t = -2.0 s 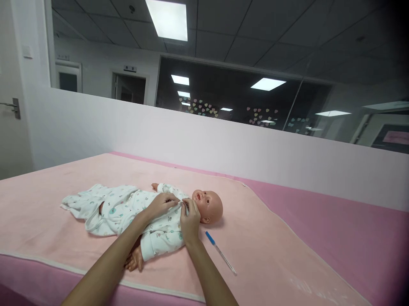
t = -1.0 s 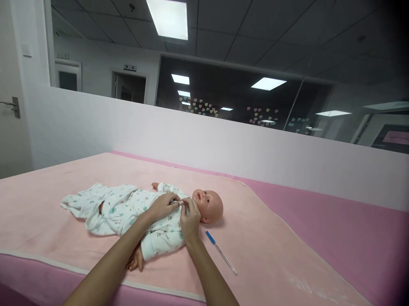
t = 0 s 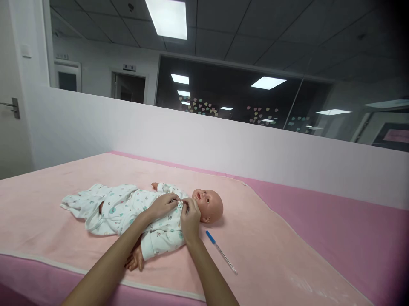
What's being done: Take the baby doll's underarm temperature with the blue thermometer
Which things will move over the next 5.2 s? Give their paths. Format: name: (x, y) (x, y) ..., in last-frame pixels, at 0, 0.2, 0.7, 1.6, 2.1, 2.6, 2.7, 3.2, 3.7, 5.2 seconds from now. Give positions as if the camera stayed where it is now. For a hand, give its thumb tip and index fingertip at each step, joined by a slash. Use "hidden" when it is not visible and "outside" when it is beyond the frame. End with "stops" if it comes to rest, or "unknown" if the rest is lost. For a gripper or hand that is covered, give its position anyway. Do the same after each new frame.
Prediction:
left hand: (178, 201)/(181, 204) (178, 198)/(182, 199) (176, 193)/(182, 194) (167, 212)/(170, 206) (166, 209)/(167, 208) (166, 205)/(170, 200) (166, 204)/(170, 198) (167, 205)/(168, 200) (168, 206)/(171, 205) (149, 209)/(153, 207)
right hand: (186, 203)/(181, 203) (184, 204)/(178, 202) (184, 204)/(179, 201) (171, 208)/(169, 208) (172, 206)/(171, 207) (173, 205)/(171, 205) (173, 205)/(171, 205) (174, 205)/(171, 205) (175, 204)/(172, 205) (154, 206)/(153, 208)

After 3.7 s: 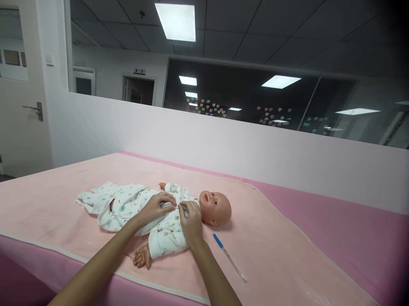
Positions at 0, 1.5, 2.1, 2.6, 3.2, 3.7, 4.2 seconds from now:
left hand: (175, 207)/(178, 206) (156, 209)/(160, 207) (155, 208)/(159, 208) (153, 203)/(158, 204) (156, 210)/(157, 210) stops
right hand: (182, 205)/(179, 206) (161, 206)/(161, 208) (162, 205)/(161, 208) (168, 207)/(165, 204) (191, 191)/(192, 192) (199, 182)/(199, 183) (201, 185)/(199, 195)

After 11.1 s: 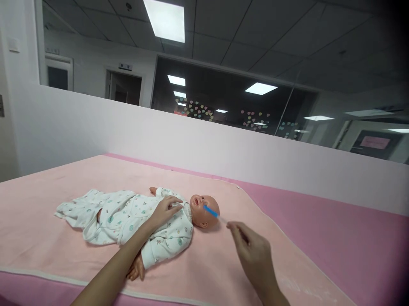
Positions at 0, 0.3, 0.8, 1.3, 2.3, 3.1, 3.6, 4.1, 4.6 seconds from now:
blue-tipped thermometer: (222, 220) (218, 255) stops
left hand: (181, 206)/(183, 204) (182, 212)/(184, 211) (180, 210)/(181, 210) (177, 212)/(181, 209) (179, 206)/(181, 201) (180, 206)/(182, 206) (163, 202)/(165, 202) (165, 210)/(167, 211) (166, 212)/(169, 209)
right hand: (229, 228)/(227, 232) (221, 250)/(221, 257) (184, 207)/(177, 202) (182, 215)/(178, 204) (182, 210)/(177, 198) (182, 208)/(180, 200) (182, 215)/(176, 211) (170, 214)/(168, 215) (174, 210)/(170, 213)

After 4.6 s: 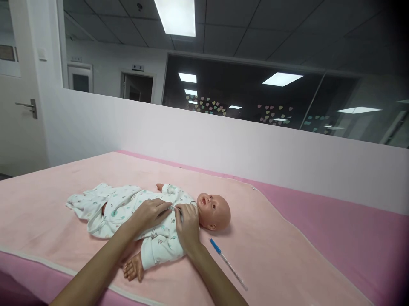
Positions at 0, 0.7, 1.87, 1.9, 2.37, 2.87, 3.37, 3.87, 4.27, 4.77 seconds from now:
left hand: (169, 210)/(173, 207) (156, 216)/(160, 208) (153, 211)/(157, 210) (152, 210)/(156, 211) (148, 207)/(150, 209) (185, 203)/(190, 203) (181, 191)/(181, 198) (177, 187)/(178, 191) (177, 187)/(179, 192) (175, 193)/(183, 187)
right hand: (178, 209)/(174, 211) (180, 208)/(177, 209) (180, 208)/(177, 211) (180, 208)/(177, 211) (181, 209)/(177, 210) (192, 217)/(182, 206) (237, 254)/(232, 249) unknown

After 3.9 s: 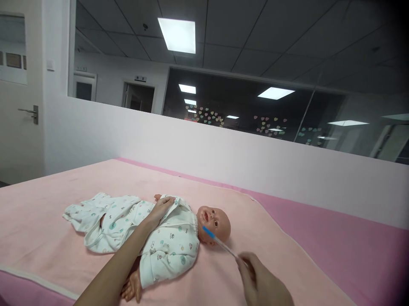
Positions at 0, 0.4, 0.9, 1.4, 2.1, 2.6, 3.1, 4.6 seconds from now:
left hand: (176, 198)/(178, 202) (176, 198)/(178, 204) (173, 204)/(182, 198) (170, 207)/(173, 202) (180, 211)/(181, 204) stops

